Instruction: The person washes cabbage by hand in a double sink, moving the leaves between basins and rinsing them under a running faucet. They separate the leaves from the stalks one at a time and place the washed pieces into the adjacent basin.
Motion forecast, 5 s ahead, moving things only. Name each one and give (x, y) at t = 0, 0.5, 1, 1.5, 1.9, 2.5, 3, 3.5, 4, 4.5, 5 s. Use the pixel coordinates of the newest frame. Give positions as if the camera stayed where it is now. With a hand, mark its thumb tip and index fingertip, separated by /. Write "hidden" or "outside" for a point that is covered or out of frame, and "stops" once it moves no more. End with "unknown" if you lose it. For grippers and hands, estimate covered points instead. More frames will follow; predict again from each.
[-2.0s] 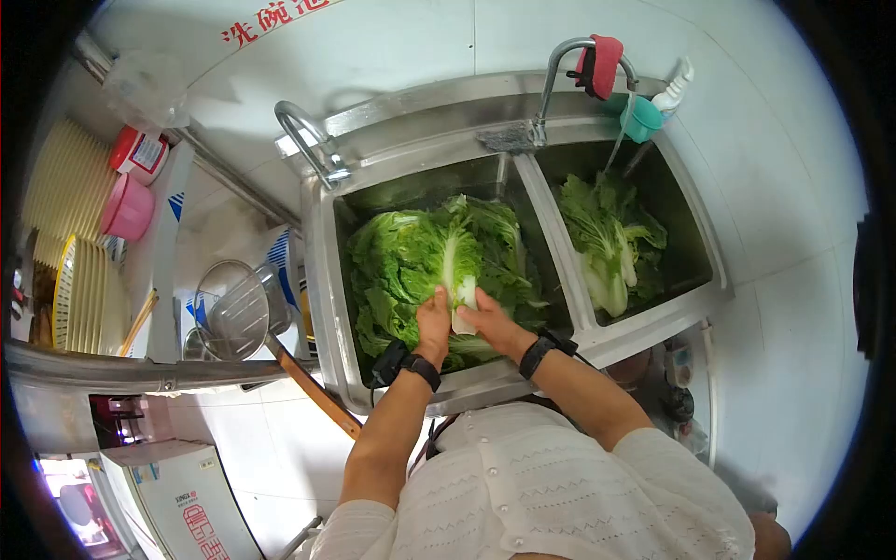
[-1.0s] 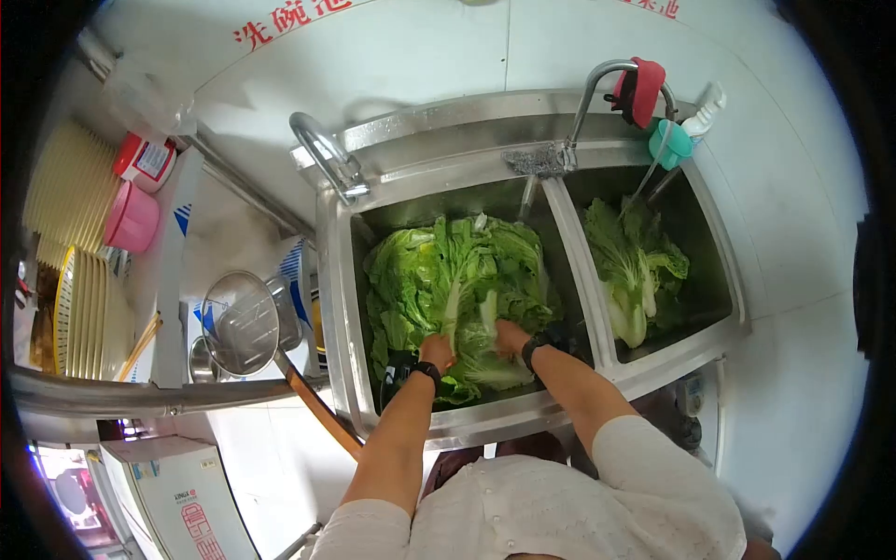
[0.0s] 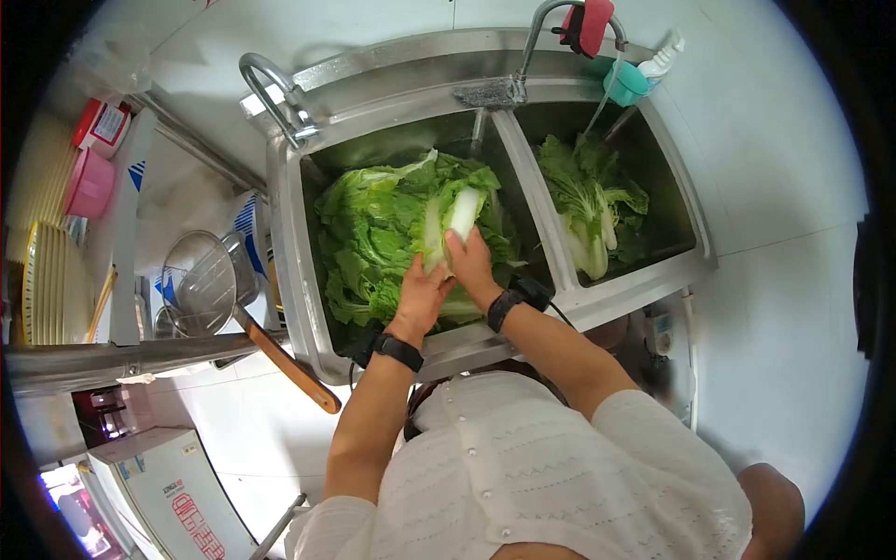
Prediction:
cabbage leaf: (433, 224) (429, 235) (429, 260) (437, 240) (430, 242) (523, 243) (670, 161) hidden hidden hidden hidden
cabbage leaf: (465, 210) (452, 233) (445, 251) (442, 239) (437, 241) (531, 245) (673, 161) hidden hidden hidden hidden
cabbage leaf: hidden hidden hidden hidden hidden hidden (459, 286) (459, 286) (435, 280) (418, 222) (396, 203)
left hand: (440, 257)/(440, 249) (423, 265)/(415, 269) (411, 242)/(406, 250) (393, 260)/(386, 263) (399, 282)/(393, 275) (451, 235)/(434, 212) (424, 266)/(419, 253) (413, 324)/(413, 319) (412, 324)/(412, 316) (411, 323)/(412, 317) (399, 252)/(436, 255)
right hand: (450, 233)/(457, 233) (431, 260)/(432, 253) (452, 296)/(444, 291) (495, 266)/(478, 253) (497, 265)/(479, 257) (622, 258)/(601, 230) (729, 215)/(729, 177) (525, 253)/(522, 244) (450, 311)/(448, 301) (437, 279)/(436, 246) (405, 209)/(402, 219)

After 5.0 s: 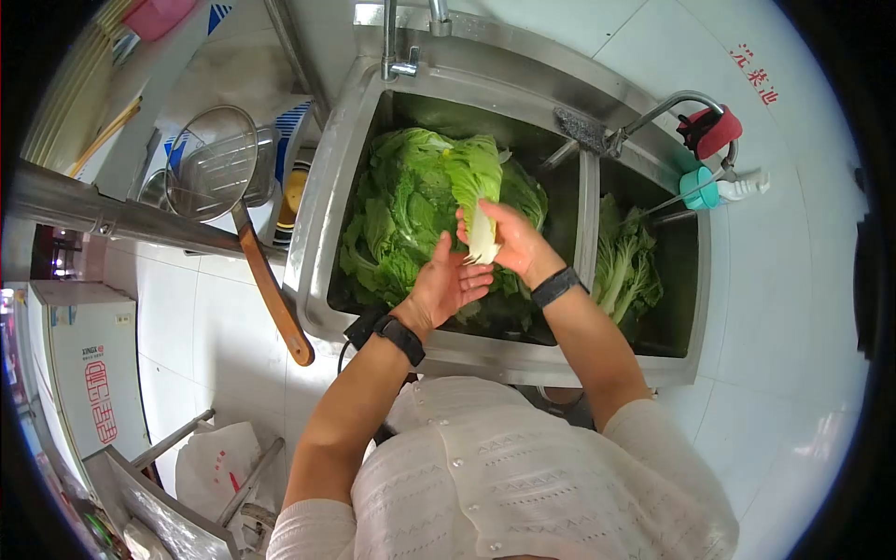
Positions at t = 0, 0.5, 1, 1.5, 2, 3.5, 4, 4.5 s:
cabbage leaf: (477, 189) (411, 212) (425, 207) (424, 143) (419, 205) (437, 203) (445, 213) (648, 249)
cabbage leaf: hidden (467, 286) (472, 254) (500, 193) (465, 193) (487, 214) (474, 209) (695, 238)
left hand: (451, 237)/(482, 257) (409, 243)/(413, 248) (429, 253)/(428, 242) (439, 208)/(435, 198) (446, 235)/(426, 244) (430, 273)/(422, 260) (412, 311)/(416, 303) (414, 313)/(418, 310)
right hand: (481, 200)/(469, 207) (461, 261)/(468, 269) (480, 261)/(477, 241) (508, 217)/(520, 184) (448, 252)/(447, 250) (468, 258)/(469, 250) (486, 261)/(494, 258) (712, 275)/(709, 262)

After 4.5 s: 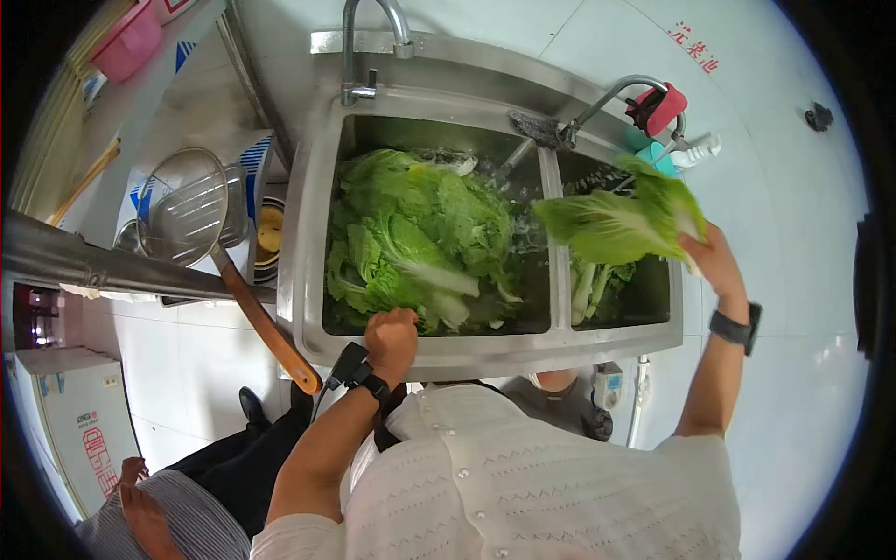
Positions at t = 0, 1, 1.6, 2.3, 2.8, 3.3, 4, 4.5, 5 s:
cabbage leaf: (616, 227) (594, 253) hidden hidden hidden hidden hidden hidden hidden
bunch of cabbage leaves: hidden (468, 218) (448, 217) (483, 224) (486, 229) (477, 204) (460, 230) (606, 202) (599, 249)
cabbage leaf: hidden hidden (433, 283) (427, 264) (447, 247) (431, 268) stops
left hand: (409, 324)/(412, 321) (414, 322)/(414, 319) (418, 286)/(421, 282) (433, 278)/(431, 273) (461, 271)/(458, 261) (491, 307)/(502, 281) (397, 328)/(394, 335) stops
right hand: (680, 237)/(674, 226) (471, 247)/(488, 244) (446, 243)/(442, 244) (507, 269)/(498, 246) (507, 249)/(498, 249) (501, 259)/(490, 262) (479, 276)/(471, 255) (680, 255)/(663, 233) (643, 248)/(645, 236)

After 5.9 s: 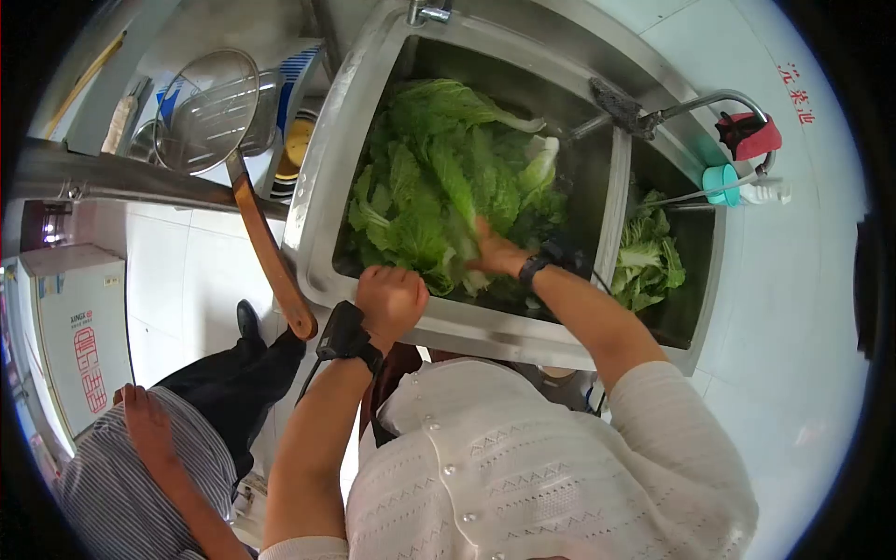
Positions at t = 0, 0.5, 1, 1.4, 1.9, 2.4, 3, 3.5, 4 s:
cabbage leaf: (455, 224) (495, 232) (531, 219) (474, 189) (437, 167) (454, 165) (477, 158) (469, 158) (494, 170)
large cabbage leaf: (455, 189) (479, 184) (579, 133) (496, 198) (484, 163) (500, 165) (523, 165) stops
left hand: (417, 282)/(411, 288) (417, 284)/(410, 289) (423, 279)/(419, 274) (473, 210)/(471, 221) (453, 214)/(431, 210) (466, 201)/(460, 213) (499, 203)/(503, 205) (480, 196)/(479, 206) (499, 196)/(504, 212)
right hand: (474, 247)/(479, 221) (508, 239)/(504, 218) (573, 230)/(564, 205) (494, 225)/(480, 217) (478, 219)/(489, 221) (487, 216)/(487, 218) (521, 211)/(513, 218) (529, 203)/(512, 224) (524, 195)/(505, 202)

